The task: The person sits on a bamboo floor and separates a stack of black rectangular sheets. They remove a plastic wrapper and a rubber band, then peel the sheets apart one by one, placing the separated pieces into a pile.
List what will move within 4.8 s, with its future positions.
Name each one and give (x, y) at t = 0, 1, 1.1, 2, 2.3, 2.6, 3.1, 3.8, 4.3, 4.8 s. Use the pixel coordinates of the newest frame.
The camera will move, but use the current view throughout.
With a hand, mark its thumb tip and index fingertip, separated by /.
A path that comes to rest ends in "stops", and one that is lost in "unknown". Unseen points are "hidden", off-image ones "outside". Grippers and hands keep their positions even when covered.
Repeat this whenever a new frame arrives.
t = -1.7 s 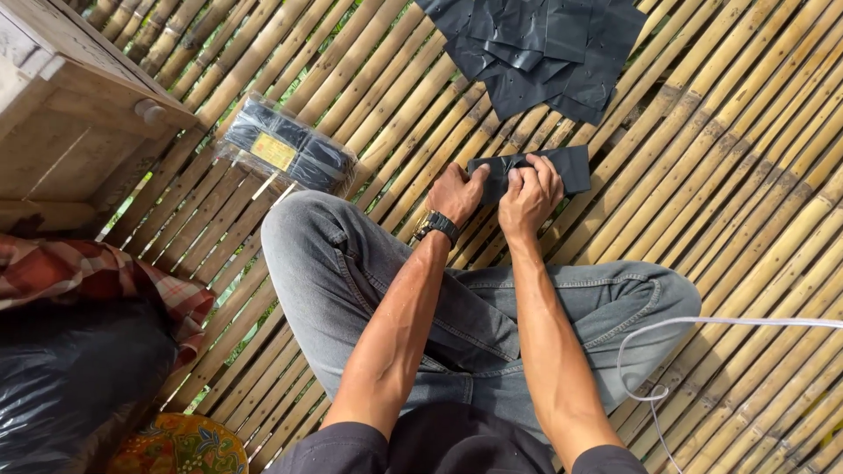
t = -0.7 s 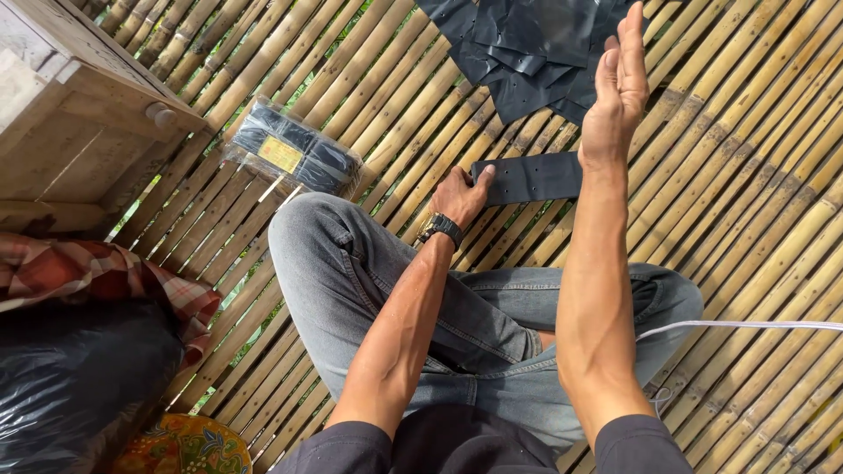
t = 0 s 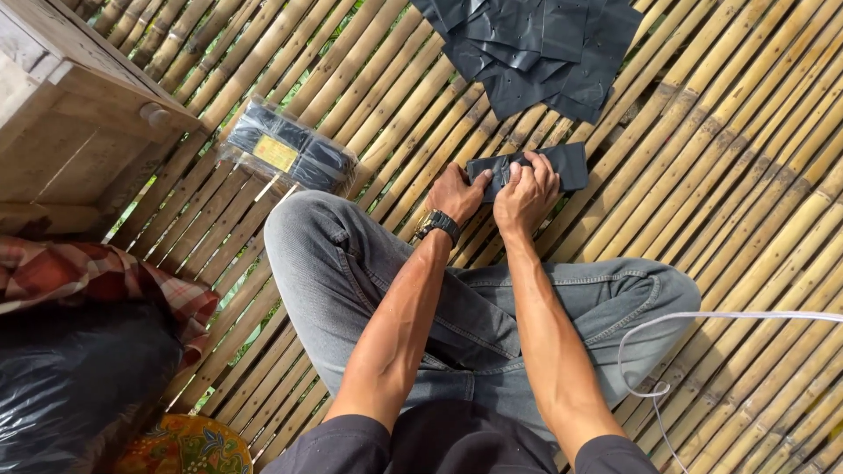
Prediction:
black plastic sheet: (535, 169) (536, 22) (536, 22) (536, 22) hidden hidden hidden hidden hidden hidden
black plastic sheet: hidden (514, 176) (514, 176) (617, 169) (597, 53) (562, 36) (562, 36) hidden hidden hidden
black plastic sheet: hidden hidden hidden (519, 177) (519, 177) (519, 177) (537, 177) (612, 148) (528, 27) hidden
black plastic sheet: hidden hidden hidden hidden hidden hidden hidden (525, 177) (525, 177) (551, 162)
left hand: (486, 174)/(467, 185) (475, 158)/(463, 186) (475, 157)/(466, 184) (484, 172)/(465, 185) (489, 168)/(464, 186) (471, 155)/(464, 187) (488, 174)/(466, 187) (476, 164)/(466, 187) (469, 160)/(466, 182) (486, 173)/(470, 183)
right hand: (515, 160)/(512, 175) (548, 82)/(554, 67) (509, 133)/(515, 139) (665, 168)/(655, 165) (591, 71)/(580, 66) (523, 125)/(525, 122) (529, 162)/(524, 175) (659, 142)/(651, 135) (480, 168)/(508, 155) (570, 147)/(567, 161)

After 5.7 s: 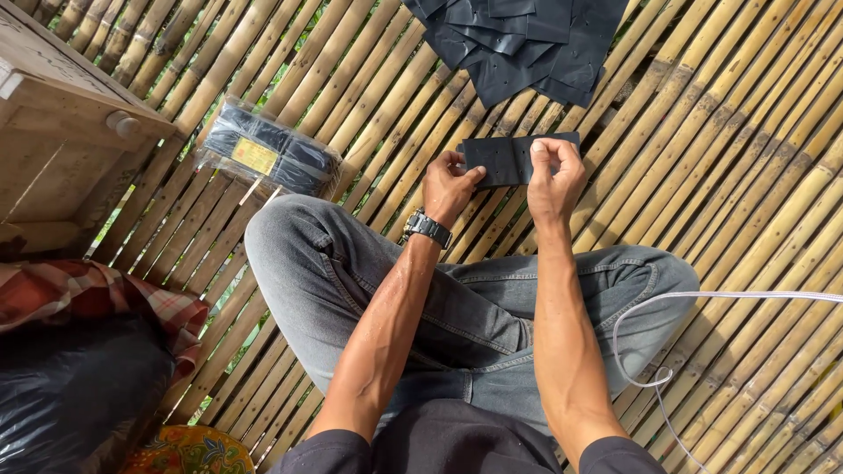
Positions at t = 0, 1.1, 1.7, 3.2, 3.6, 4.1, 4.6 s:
black plastic sheet: (519, 159) (554, 153) (506, 4) hidden hidden hidden hidden
black plastic sheet: hidden (501, 168) (501, 168) (540, 153) (598, 106) (473, 20) (473, 20)
black plastic sheet: hidden hidden hidden (500, 169) (500, 169) (500, 169) (536, 162)
left hand: (479, 169)/(466, 165) (461, 175)/(459, 177) (464, 170)/(461, 184) (467, 173)/(464, 178) stops
right hand: (536, 144)/(531, 146) (574, 153)/(573, 157) (546, 56)/(537, 40) (544, 156)/(539, 163) (620, 108)/(623, 115) (469, 161)/(496, 146) (525, 164)/(526, 158)

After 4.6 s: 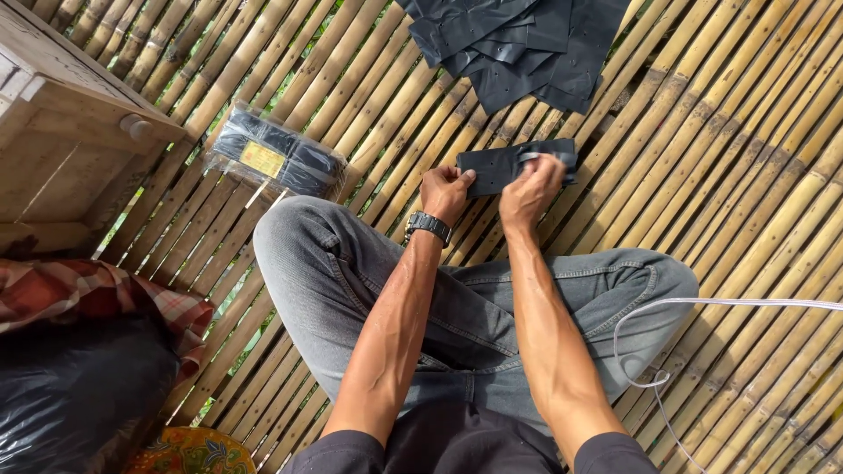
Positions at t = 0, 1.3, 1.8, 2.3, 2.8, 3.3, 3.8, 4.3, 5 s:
black plastic sheet: (495, 170) (520, 160) (526, 161) (607, 150) outside hidden hidden hidden hidden
black plastic sheet: hidden hidden hidden (515, 166) (515, 166) (528, 159) (590, 156) outside hidden
right hand: (531, 162)/(532, 158) (493, 163)/(500, 165) (498, 165)/(502, 175) (640, 155)/(635, 160) (549, 57)/(558, 37) (482, 170)/(495, 159) (604, 171)/(605, 178) (592, 14)/outside (490, 173)/(498, 179)

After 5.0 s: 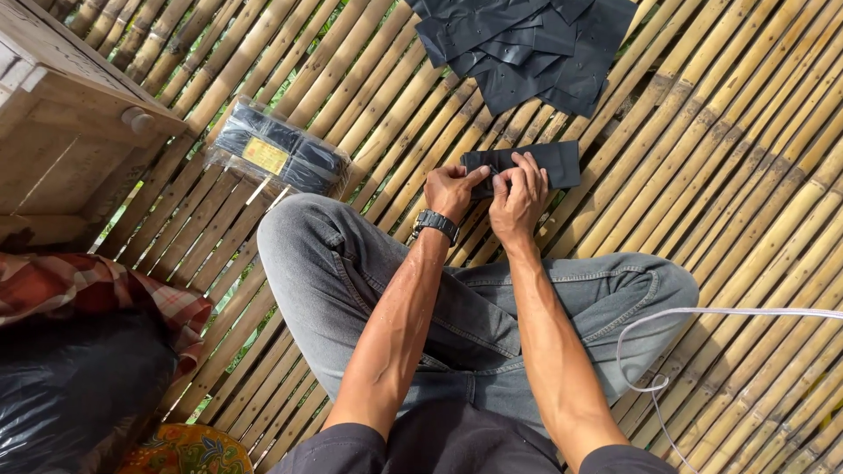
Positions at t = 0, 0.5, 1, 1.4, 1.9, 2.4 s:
black plastic sheet: (529, 166) (614, 151) outside hidden hidden hidden
black plastic sheet: hidden (521, 167) (521, 167) (528, 171) (560, 162) (546, 42)
right hand: (493, 174)/(501, 179) (638, 169)/(628, 173) (585, 19)/outside (479, 177)/(498, 169) (585, 170)/(585, 174) (573, 72)/(579, 50)

